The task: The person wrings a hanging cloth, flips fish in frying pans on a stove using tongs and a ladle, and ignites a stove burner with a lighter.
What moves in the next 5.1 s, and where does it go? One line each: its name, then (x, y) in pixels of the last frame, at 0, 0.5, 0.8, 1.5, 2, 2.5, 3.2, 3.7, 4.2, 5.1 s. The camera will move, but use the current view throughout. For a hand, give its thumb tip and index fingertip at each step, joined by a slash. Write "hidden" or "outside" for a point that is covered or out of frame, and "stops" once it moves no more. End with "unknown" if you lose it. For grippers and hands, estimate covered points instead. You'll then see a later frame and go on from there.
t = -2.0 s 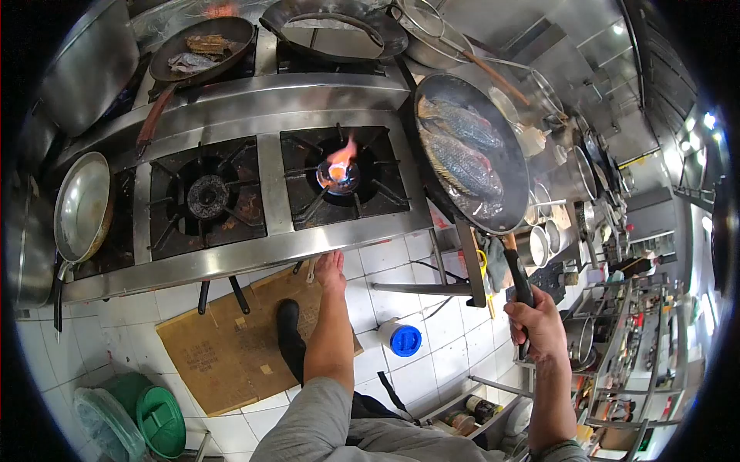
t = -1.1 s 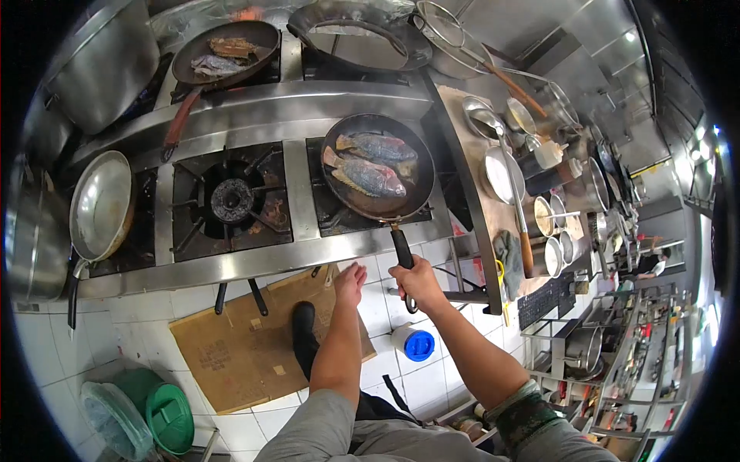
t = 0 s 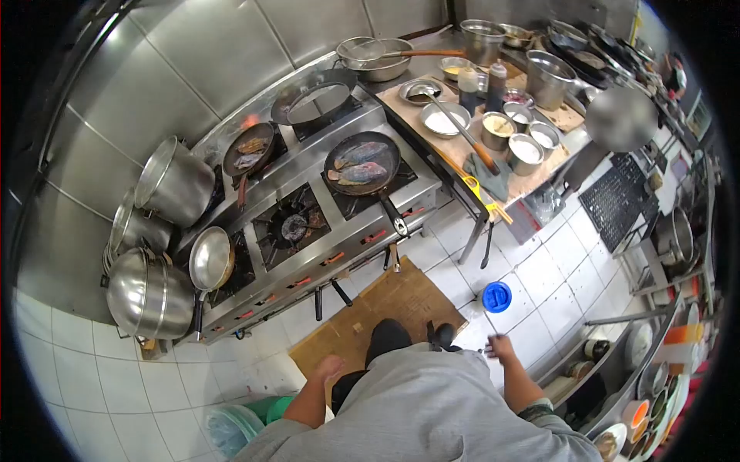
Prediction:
left hand: (343, 362)/(343, 365) (312, 364)/(313, 362) (292, 427)/(294, 429) (331, 398)/(329, 398) (354, 400)/(351, 392) (379, 342)/(380, 340) (384, 224)/(387, 233) (364, 216)/(365, 226) (360, 209)/(363, 220) (378, 227)/(380, 233)
right hand: (489, 338)/(487, 342) (483, 388)/(482, 391) (447, 403)/(448, 403) (450, 449)/(451, 449) (451, 445)/(447, 447) (454, 450)/(451, 451) (479, 413)/(477, 415) (489, 398)/(488, 400) (485, 405)/(485, 407) (484, 407)/(485, 408)

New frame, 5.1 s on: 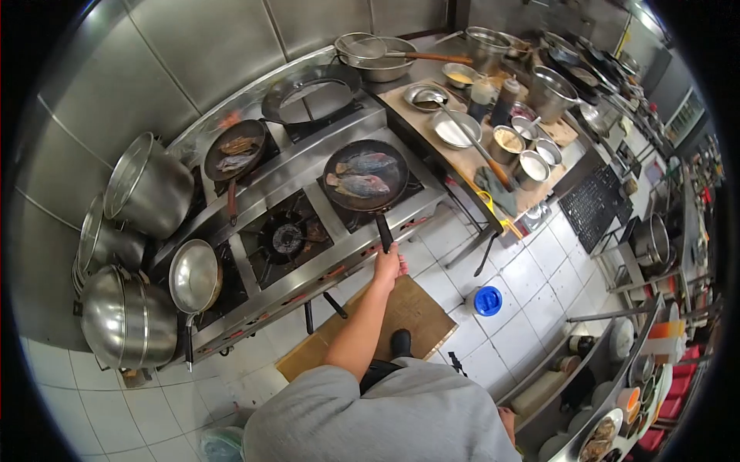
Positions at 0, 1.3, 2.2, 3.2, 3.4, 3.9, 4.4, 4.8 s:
left hand: (395, 243)/(395, 249) (435, 412)/(439, 393) outside outside outside unknown
right hand: (498, 408)/(498, 409) outside unknown

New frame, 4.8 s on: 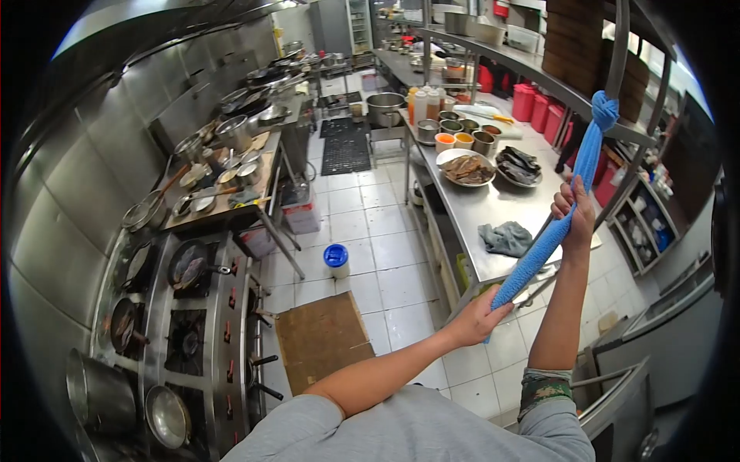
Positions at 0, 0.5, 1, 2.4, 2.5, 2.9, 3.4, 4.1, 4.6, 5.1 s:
blue cloth: (563, 219) (542, 206) (542, 196) (535, 216) (533, 216) (574, 214) (527, 179) (563, 182) (560, 160) (564, 176)
left hand: (512, 306)/(509, 297) (459, 272)/(459, 262) (459, 259)/(458, 253) (467, 262)/(464, 257) (458, 264)/(456, 258) (339, 312)/(336, 312) (318, 319)/(320, 319) (462, 331)/(462, 342) (492, 317)/(486, 323) (512, 356)/(507, 360)
right hand: (582, 177)/(570, 176) (563, 164)/(556, 165) (556, 160)/(550, 162) (560, 173)/(554, 169) (560, 172)/(552, 166) (560, 196)/(562, 184) (523, 160)/(527, 161) (558, 195)/(554, 190) (562, 189)/(559, 180) (565, 212)/(561, 207)

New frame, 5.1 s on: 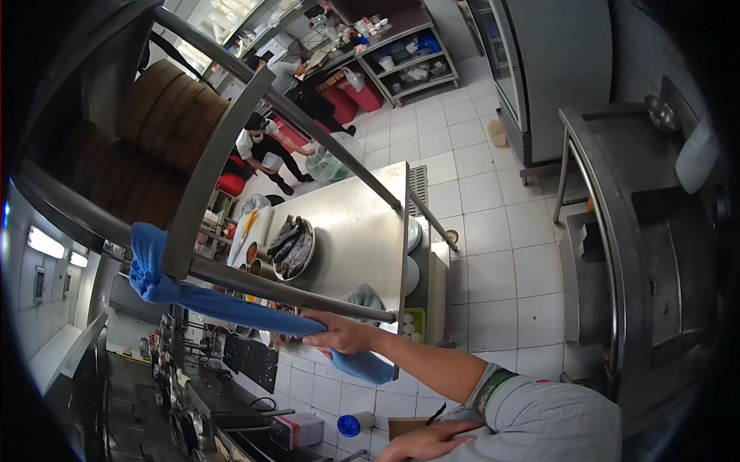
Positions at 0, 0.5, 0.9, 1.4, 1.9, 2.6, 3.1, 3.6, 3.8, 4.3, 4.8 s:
blue cloth: (260, 315) (252, 341) (262, 325) (245, 342) (290, 342) (288, 320) (288, 320) hidden hidden hidden hidden
left hand: (467, 440)/(477, 424) (484, 426)/(496, 413) outside outside outside/(533, 455) outside/(390, 453) outside outside outside outside outside
right hand: (305, 341)/(300, 337) (282, 384)/(275, 376) (285, 381)/(285, 372) (273, 398)/(270, 390) (294, 411)/(289, 399) (403, 449)/(404, 446) outside outside outside outside outside

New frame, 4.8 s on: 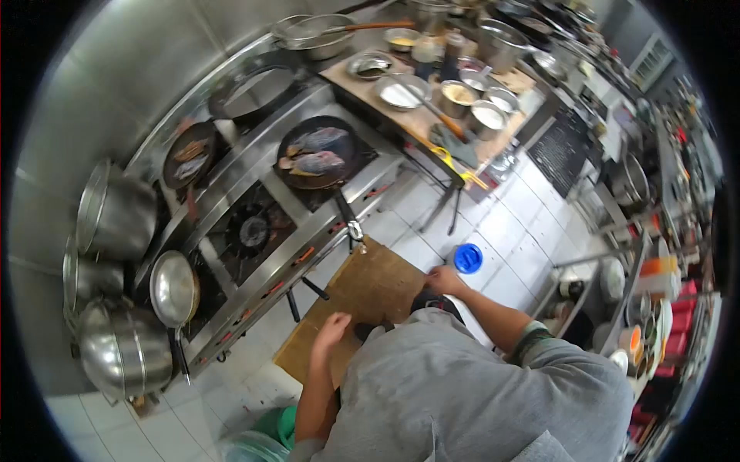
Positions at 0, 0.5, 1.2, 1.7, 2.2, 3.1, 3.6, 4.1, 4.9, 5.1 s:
metal tongs: (454, 213) (454, 213) (479, 195) (470, 242) (336, 244) (355, 108) (349, 127) (345, 125) (352, 105) (359, 110)
left hand: (349, 317)/(350, 320) (363, 394)/(366, 398) (362, 380)/(360, 381) (363, 323)/(358, 313) (374, 278)/(365, 255) (347, 326)/(333, 329) (394, 384)/(392, 388) (384, 378)/(383, 381) (391, 376)/(390, 380) (391, 377)/(390, 380)
right hand: (427, 281)/(428, 278) (455, 190)/(456, 188) (499, 186)/(501, 184) (510, 273)/(507, 276) (398, 307)/(395, 296) (392, 121)/(390, 103) (389, 120)/(366, 108) (377, 115)/(362, 108) (381, 100)/(375, 98) (388, 102)/(372, 95)

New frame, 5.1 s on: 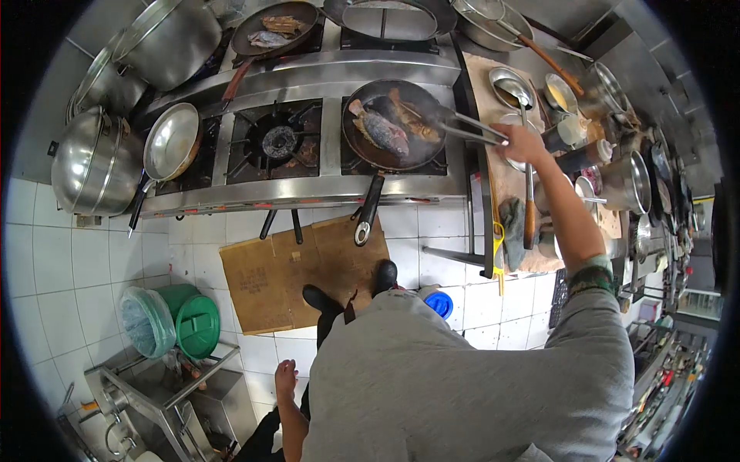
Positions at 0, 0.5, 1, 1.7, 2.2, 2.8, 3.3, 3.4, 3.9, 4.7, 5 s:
metal tongs: (468, 126) (460, 140) (457, 130) (417, 156) (411, 146) (439, 159) (452, 151) (449, 155) (409, 123) (406, 125) (416, 126)
left hand: (293, 362)/(291, 361) (291, 358)/(289, 357) (297, 361)/(293, 359) (266, 344)/(266, 343) (275, 350)/(275, 348) (284, 357)/(285, 356) stops
right hand: (501, 146)/(493, 124) (496, 160)/(489, 144) (487, 156)/(486, 129) (452, 180)/(444, 156) (449, 173)/(444, 151) (460, 174)/(454, 168) (478, 173)/(476, 163) (474, 179)/(474, 163) (431, 148)/(429, 128) (435, 149)/(434, 145) (443, 156)/(446, 141)

